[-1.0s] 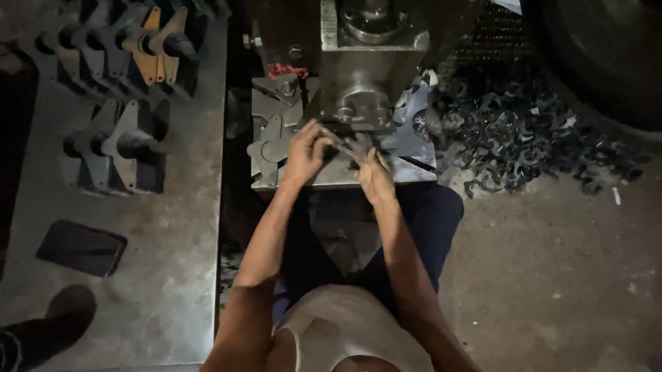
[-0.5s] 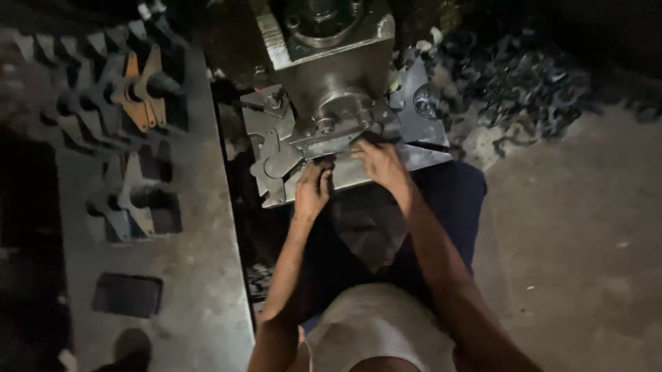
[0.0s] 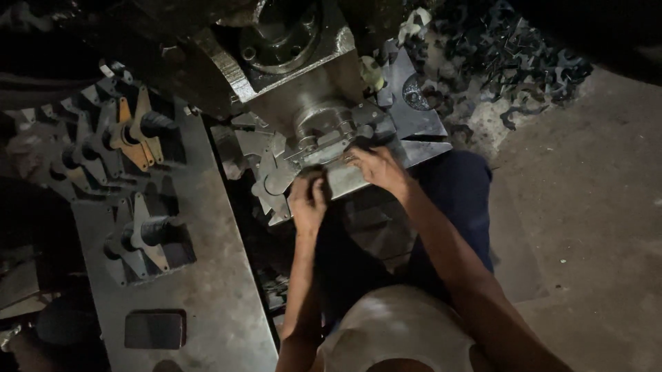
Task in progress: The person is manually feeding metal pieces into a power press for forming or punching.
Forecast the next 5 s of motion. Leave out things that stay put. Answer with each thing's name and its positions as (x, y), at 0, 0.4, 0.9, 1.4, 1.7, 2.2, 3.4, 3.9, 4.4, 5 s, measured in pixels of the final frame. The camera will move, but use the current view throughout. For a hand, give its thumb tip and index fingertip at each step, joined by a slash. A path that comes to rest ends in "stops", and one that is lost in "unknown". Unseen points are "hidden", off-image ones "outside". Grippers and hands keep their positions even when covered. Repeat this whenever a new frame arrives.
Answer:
flat lobed steel plate: (326, 154) (319, 152) (405, 127) hidden hidden hidden hidden hidden hidden hidden
flat lobed steel plate: (277, 178) (269, 176) (263, 174) (313, 158) (319, 154) (331, 164) (317, 155) (317, 155) (317, 146) (398, 130)
flat lobed steel plate: hidden hidden hidden (266, 181) (266, 181) (266, 181) (266, 181) (266, 181) (250, 178) (264, 182)
left hand: (316, 181)/(313, 175) (257, 187)/(249, 204) (264, 182)/(257, 188) (306, 162)/(309, 171) (308, 171)/(308, 175) (318, 180)/(307, 176) (323, 186)/(323, 180) (326, 184)/(323, 179) (255, 187)/(234, 184) (269, 191)/(266, 197)
right hand: (360, 158)/(349, 148) (346, 151)/(351, 127) (432, 118)/(412, 114) (334, 173)/(333, 181) (334, 163)/(336, 175) (345, 142)/(331, 153) (349, 164)/(334, 155) (348, 161)/(334, 157) (337, 150)/(348, 122) (403, 118)/(390, 124)

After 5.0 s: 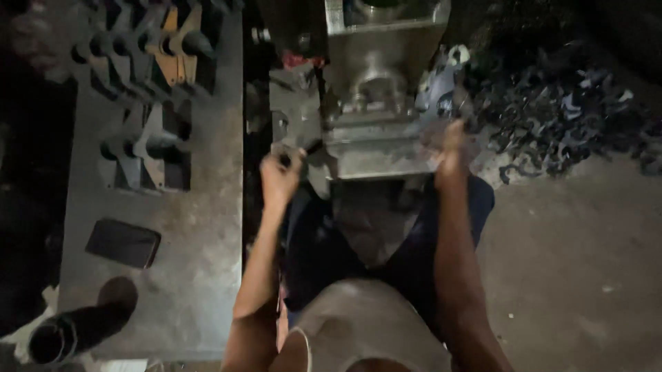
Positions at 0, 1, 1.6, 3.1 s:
flat lobed steel plate: (300, 139) (349, 136) (358, 136) (358, 130)
left hand: (302, 150)/(295, 155) (348, 155)/(342, 157) (347, 158)/(342, 143) (349, 155)/(350, 151)
right hand: (455, 126)/(438, 128) (367, 142)/(364, 154) (397, 137)/(372, 148) (376, 141)/(377, 133)

